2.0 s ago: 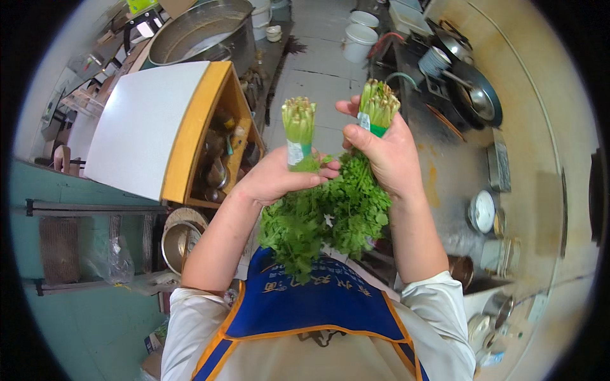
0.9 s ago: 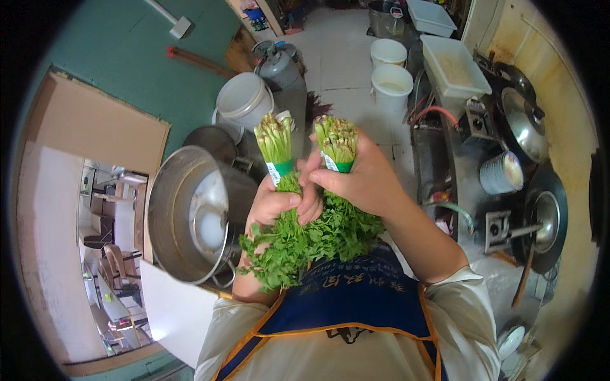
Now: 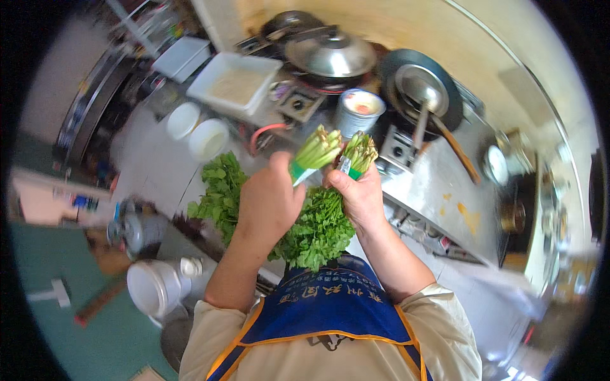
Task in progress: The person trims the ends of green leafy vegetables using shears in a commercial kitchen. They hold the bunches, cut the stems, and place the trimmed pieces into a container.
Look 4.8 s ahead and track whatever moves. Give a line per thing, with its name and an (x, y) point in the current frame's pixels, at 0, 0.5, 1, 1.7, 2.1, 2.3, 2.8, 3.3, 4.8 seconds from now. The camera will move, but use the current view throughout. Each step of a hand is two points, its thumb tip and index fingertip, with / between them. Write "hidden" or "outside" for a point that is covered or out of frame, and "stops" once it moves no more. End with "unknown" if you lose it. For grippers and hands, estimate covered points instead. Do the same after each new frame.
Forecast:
cilantro bunch with green band: (262, 188) (482, 252) (519, 298) (530, 314) (529, 308) (528, 299) (532, 273) stops
cilantro bunch with green band: (329, 208) (480, 284) (502, 316) (517, 342) (524, 341) (529, 330) (534, 321) (542, 295) (541, 288)
left hand: (299, 183)/(286, 162) (481, 260)/(492, 250) (520, 300)/(521, 293) (529, 318)/(528, 316) (531, 308)/(529, 306) (531, 298)/(528, 296) (534, 274)/(533, 267) (537, 289)/(541, 282) (543, 293)/(543, 291)
right hand: (330, 175)/(337, 146) (510, 270)/(509, 258) (519, 315)/(520, 309) (521, 346)/(522, 345) (530, 341)/(530, 339) (534, 331)/(534, 329) (538, 317)/(538, 316) (540, 294)/(541, 292) (537, 292)/(540, 290)

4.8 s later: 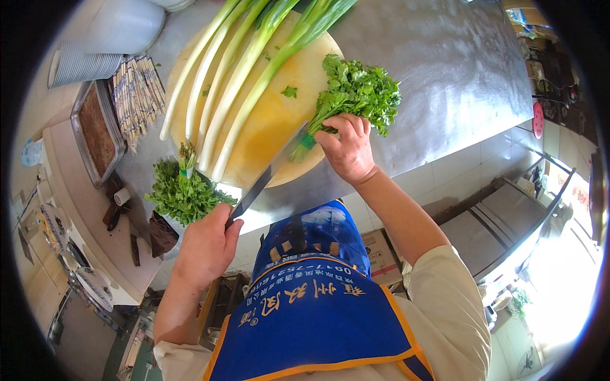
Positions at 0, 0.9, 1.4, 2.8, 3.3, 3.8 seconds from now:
cleaver with dark wooden handle: (270, 171) (270, 164) (269, 164) (266, 166) (236, 188) (183, 244)
left hand: (239, 224)/(227, 222) (234, 209)/(218, 211) (234, 209)/(218, 210) (235, 210)/(219, 209) (210, 234)/(197, 234) (193, 282)/(187, 279)
right hand: (328, 141)/(318, 136) (324, 143)/(317, 136) (325, 143)/(316, 135) (326, 141)/(317, 137) (327, 139)/(318, 136) (284, 170)/(277, 164)

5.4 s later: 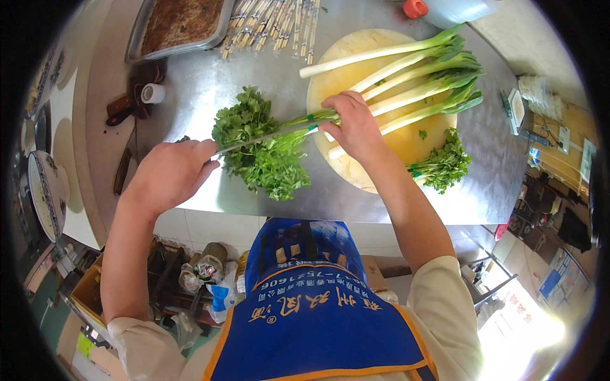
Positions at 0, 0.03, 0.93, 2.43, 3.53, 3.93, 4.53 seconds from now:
cleaver with dark wooden handle: (250, 142) (250, 142) (251, 133) (248, 144) (254, 131) (254, 132) (204, 102)
left hand: (211, 166)/(201, 161) (211, 164)/(201, 159) (206, 160)/(197, 156) (208, 170)/(197, 164) (211, 152)/(202, 147) (212, 156)/(201, 151) (165, 146)/(158, 133)

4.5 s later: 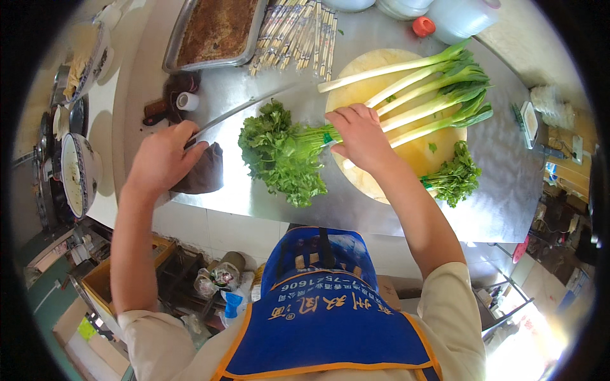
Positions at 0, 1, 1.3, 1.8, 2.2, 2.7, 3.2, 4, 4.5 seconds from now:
cilantro bunch with green band: (295, 148) (310, 189) (334, 193) (311, 220) (301, 240) (316, 265) (208, 310) (111, 284) (79, 257)
cilantro bunch with green band: (451, 177) (451, 177) (451, 177) (444, 175) (454, 179) (405, 236) (226, 307) (107, 282) (74, 253)
cleaver with dark wooden handle: (234, 111) (221, 129) (221, 129) (221, 129) (221, 129) (221, 129) (221, 129) hidden hidden
left hand: (198, 145)/(192, 134) (303, 199)/(306, 128) (355, 196)/(350, 163) (322, 216)/(318, 204) (311, 235)/(306, 229) (327, 260)/(322, 244) (217, 303)/(205, 271) (111, 276)/(109, 266) (73, 255)/(68, 256)
right hand: (336, 145)/(333, 121) (332, 176)/(333, 170) (373, 181)/(372, 168) (421, 192)/(419, 169) (438, 186)/(440, 169) (404, 223)/(401, 212) (200, 291)/(195, 269) (103, 283)/(99, 271) (72, 251)/(71, 248)

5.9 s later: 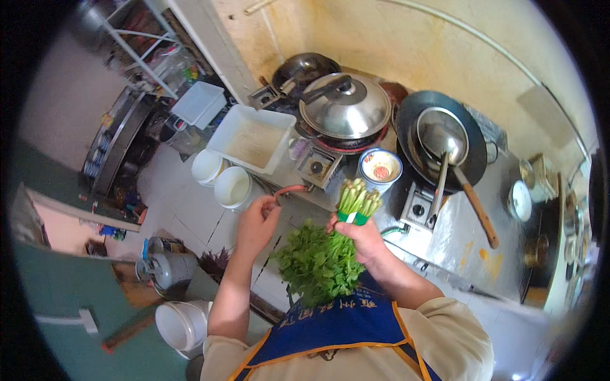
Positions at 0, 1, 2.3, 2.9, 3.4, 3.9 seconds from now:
cilantro bunch with green band: (324, 243) (337, 256) (331, 261) stops
cilantro bunch with green band: (345, 246) (337, 268) (329, 271) stops
black gas stove knob: (316, 167) (316, 154) (314, 137) stops
left hand: (275, 210)/(271, 201) (319, 153)/(310, 147) (313, 138)/(318, 138) stops
right hand: (334, 227)/(335, 215) (346, 255)/(355, 252) (339, 264)/(346, 260) stops

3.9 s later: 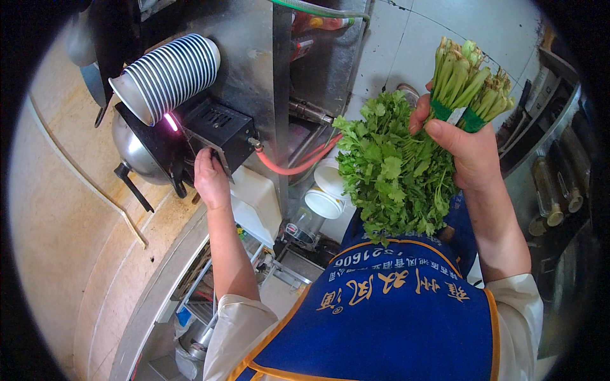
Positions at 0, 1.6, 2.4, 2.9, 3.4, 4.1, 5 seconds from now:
cilantro bunch with green band: (417, 139) (412, 137) (410, 134) (409, 134) (342, 159) (339, 242) (311, 249)
cilantro bunch with green band: (444, 153) (439, 151) (436, 148) (436, 148) (376, 159) (339, 234) (304, 246)
left hand: (211, 157)/(209, 149) (209, 158)/(205, 149) (210, 157)/(205, 149) (208, 160)/(200, 150) (291, 222)/(275, 214) (315, 242)/(287, 223) (300, 250)/(306, 246)
right hand: (427, 126)/(422, 86) (419, 125)/(416, 84) (417, 121)/(414, 81) (416, 122)/(413, 84) (332, 154)/(335, 95) (320, 236)/(303, 219) (305, 254)/(305, 250)

